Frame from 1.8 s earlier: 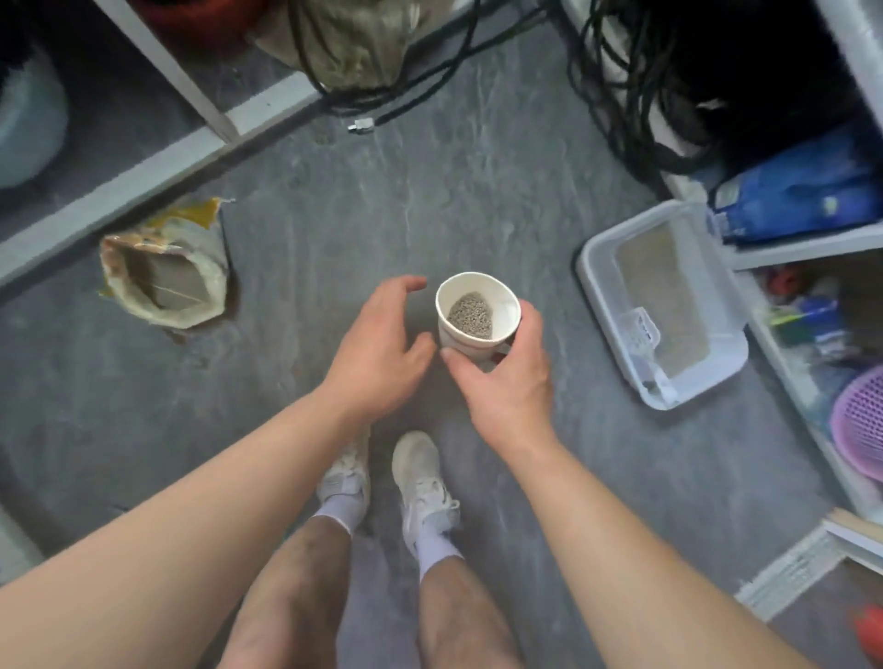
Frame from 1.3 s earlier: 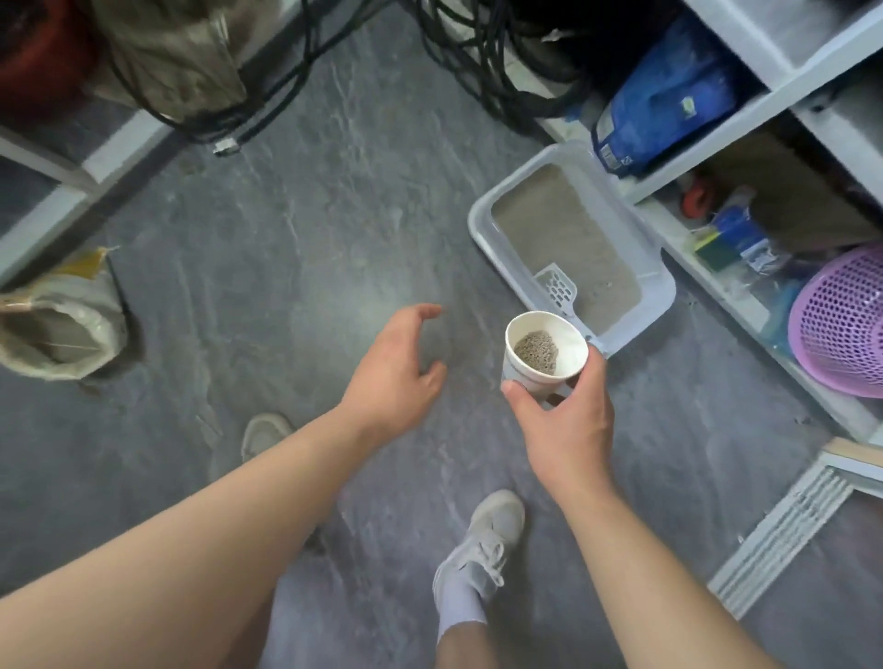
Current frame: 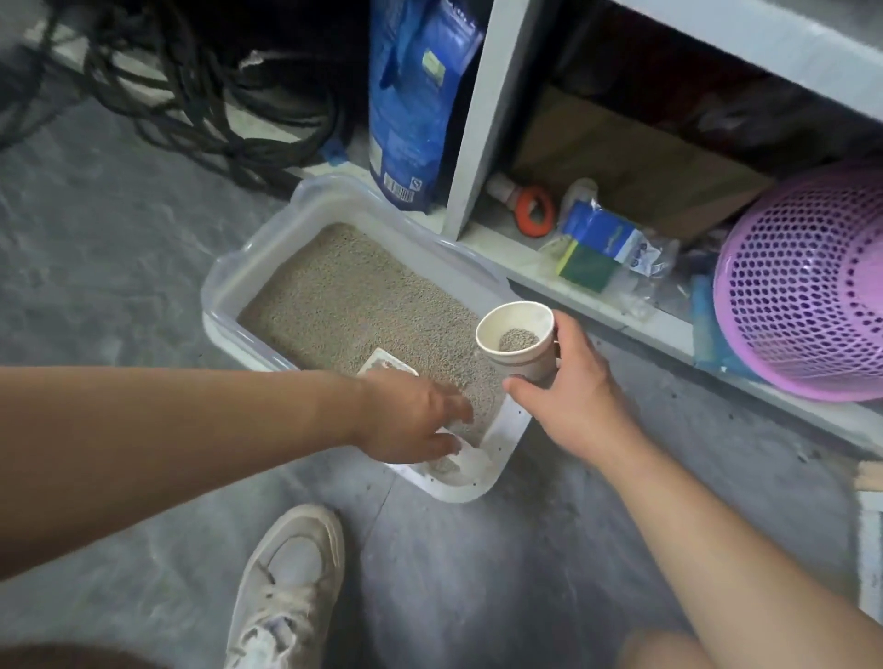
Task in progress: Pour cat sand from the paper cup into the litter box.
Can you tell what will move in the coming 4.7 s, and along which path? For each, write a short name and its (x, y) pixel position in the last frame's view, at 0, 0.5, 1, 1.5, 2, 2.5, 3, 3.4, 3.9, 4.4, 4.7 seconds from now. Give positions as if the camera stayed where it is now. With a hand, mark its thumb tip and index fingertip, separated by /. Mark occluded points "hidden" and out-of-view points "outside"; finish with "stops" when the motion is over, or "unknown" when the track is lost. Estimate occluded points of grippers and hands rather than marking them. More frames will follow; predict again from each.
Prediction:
white paper cup: (519, 341) (532, 360) (516, 362) (512, 382) (504, 407) (508, 424) (504, 431) (492, 447) (519, 390) (517, 375) (511, 374)
white slotted litter scoop: (411, 400) (418, 404) (408, 339) (371, 337) stops
left hand: (460, 438)/(465, 416) (465, 457)/(465, 420) (429, 332)/(407, 327) (386, 317)/(359, 327) (376, 333)/(350, 334) stops
right hand: (510, 381)/(540, 314) (522, 400)/(551, 333) (512, 401)/(533, 331) (512, 419)/(521, 347) (499, 441)/(511, 363) (504, 461)/(507, 384) (501, 474)/(501, 390) (491, 490)/(487, 402) (512, 423)/(527, 356) (507, 407)/(527, 344) (502, 405)/(520, 343)

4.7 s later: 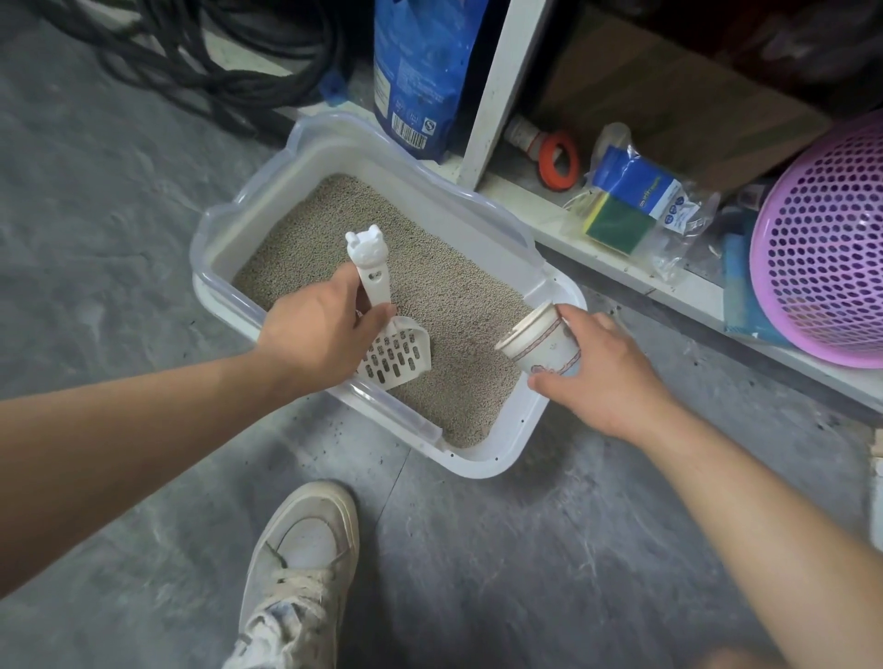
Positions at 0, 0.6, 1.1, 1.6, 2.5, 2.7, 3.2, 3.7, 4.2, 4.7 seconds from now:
white paper cup: (539, 342) (519, 373) (517, 425) (530, 395) (560, 369) (580, 355) (520, 413) (525, 406) (535, 387) (539, 389)
right hand: (530, 375)/(549, 308) (518, 412)/(525, 329) (524, 466)/(507, 370) (527, 444)/(526, 354) (549, 410)/(570, 336) (563, 394)/(591, 331) (522, 463)/(514, 370) (520, 452)/(523, 363) (525, 430)/(533, 344) (528, 430)/(540, 348)

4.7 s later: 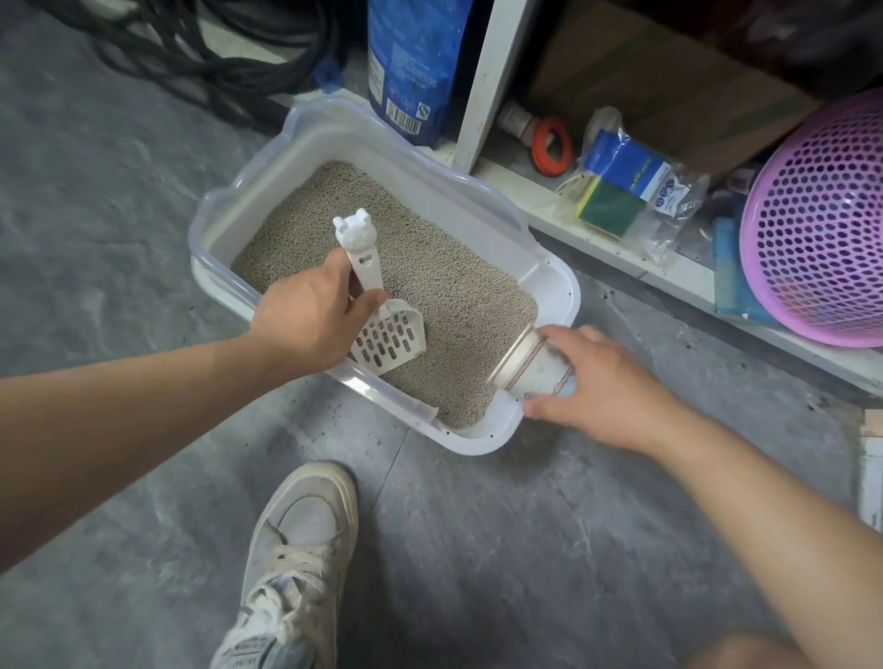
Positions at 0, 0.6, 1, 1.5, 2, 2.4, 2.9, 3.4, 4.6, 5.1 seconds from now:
white paper cup: (533, 366) (561, 302) (544, 345) (540, 323) (499, 254) hidden hidden hidden outside hidden
left hand: (380, 284)/(352, 282) (379, 285)/(352, 282) (382, 282)/(351, 282) (386, 277)/(344, 217) (376, 277)/(369, 259) outside unknown
right hand: (522, 405)/(533, 326) (543, 341)/(584, 273) (534, 381)/(559, 316) (528, 366)/(558, 298) (501, 336)/(531, 259) (241, 567)/(352, 273) unknown

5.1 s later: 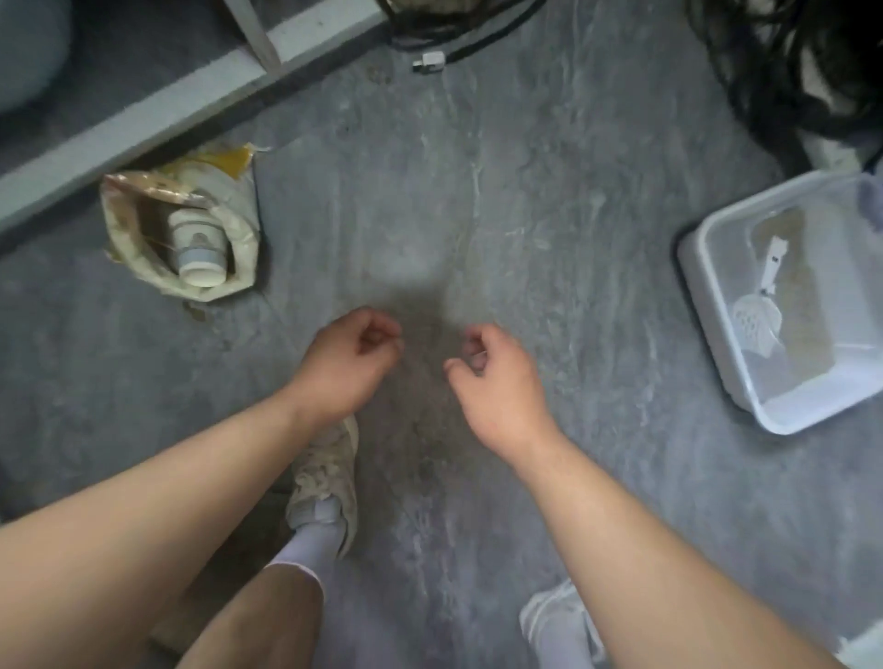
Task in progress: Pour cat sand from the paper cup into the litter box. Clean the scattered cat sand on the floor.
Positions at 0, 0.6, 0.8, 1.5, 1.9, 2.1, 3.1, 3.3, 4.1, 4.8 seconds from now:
left hand: (395, 343)/(400, 334) (733, 476)/(747, 477) (792, 460)/(794, 452) (662, 364)/(645, 355) (623, 329)/(598, 312) (612, 323)/(600, 303) (625, 383)/(649, 354) (634, 381)/(644, 354) (622, 321)/(621, 351) (623, 323)/(615, 356)
right hand: (451, 364)/(461, 337) (817, 575)/(815, 544) (844, 557)/(843, 529) (726, 417)/(726, 398) (685, 387)/(699, 365) (667, 353)/(692, 331) (672, 383)/(684, 355) (666, 392)/(667, 362) (686, 365)/(673, 357) (679, 367)/(666, 358)

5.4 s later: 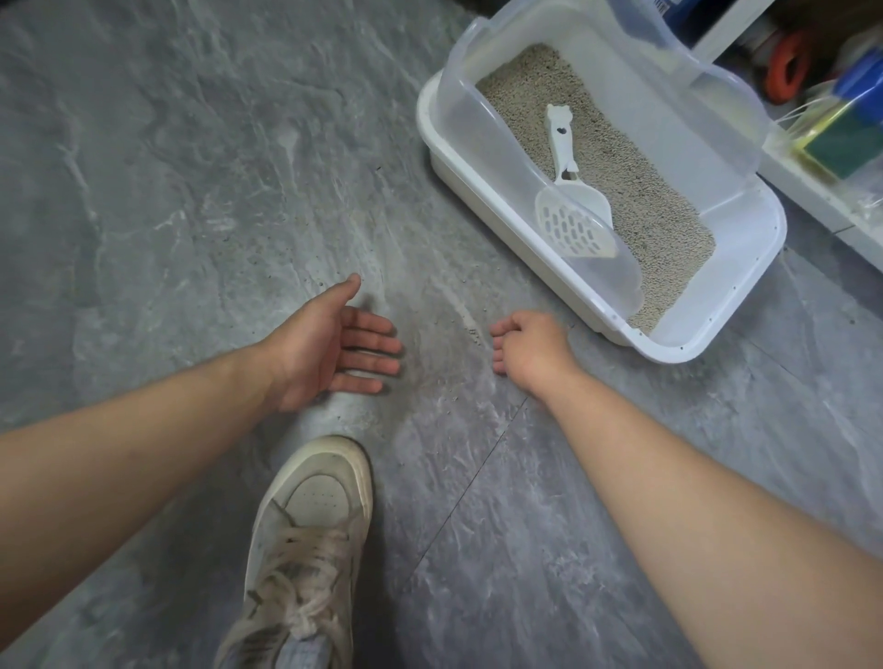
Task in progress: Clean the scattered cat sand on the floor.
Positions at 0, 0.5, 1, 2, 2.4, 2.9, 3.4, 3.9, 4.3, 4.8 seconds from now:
left hand: (361, 279)/(393, 336) (375, 288)/(400, 345) (388, 297)/(412, 352) (356, 262)/(388, 317) (348, 257)/(381, 312) (389, 297)/(409, 357) (395, 298)/(417, 358) (398, 293)/(425, 352) (406, 302)/(449, 342) (382, 303)/(429, 337)
right hand: (510, 344)/(486, 340) (537, 346)/(518, 336) (513, 342)/(484, 330) (433, 405)/(413, 380) (402, 371)/(391, 349) (480, 360)/(479, 325) (477, 344)/(480, 350) (491, 347)/(476, 331) (401, 356)/(396, 345) (472, 359)/(486, 315)

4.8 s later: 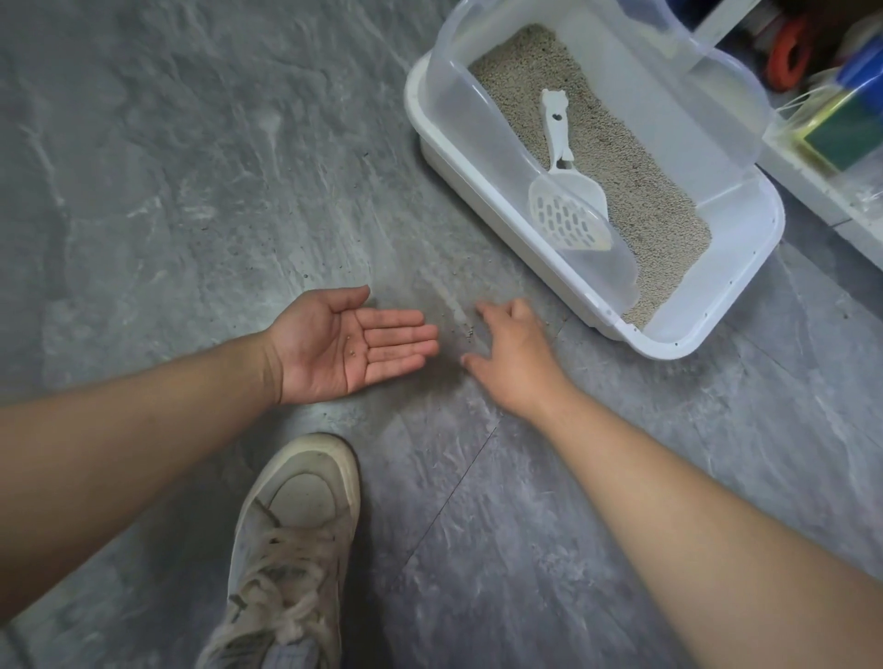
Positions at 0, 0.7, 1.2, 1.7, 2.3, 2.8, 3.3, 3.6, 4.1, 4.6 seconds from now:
left hand: (369, 296)/(418, 332) (362, 312)/(404, 347) (365, 306)/(410, 339) (353, 302)/(397, 334) (358, 308)/(401, 341) (356, 308)/(399, 340) (369, 304)/(413, 333) (374, 299)/(404, 322) (354, 309)/(394, 337) (354, 312)/(397, 342)
right hand: (463, 354)/(478, 309) (485, 339)/(476, 339) (388, 341)/(387, 346) (485, 340)/(484, 325) (477, 333)/(480, 351) (484, 335)/(477, 323) (353, 349)/(351, 349) (371, 353)/(362, 352) (469, 343)/(471, 334) (488, 336)/(472, 336)

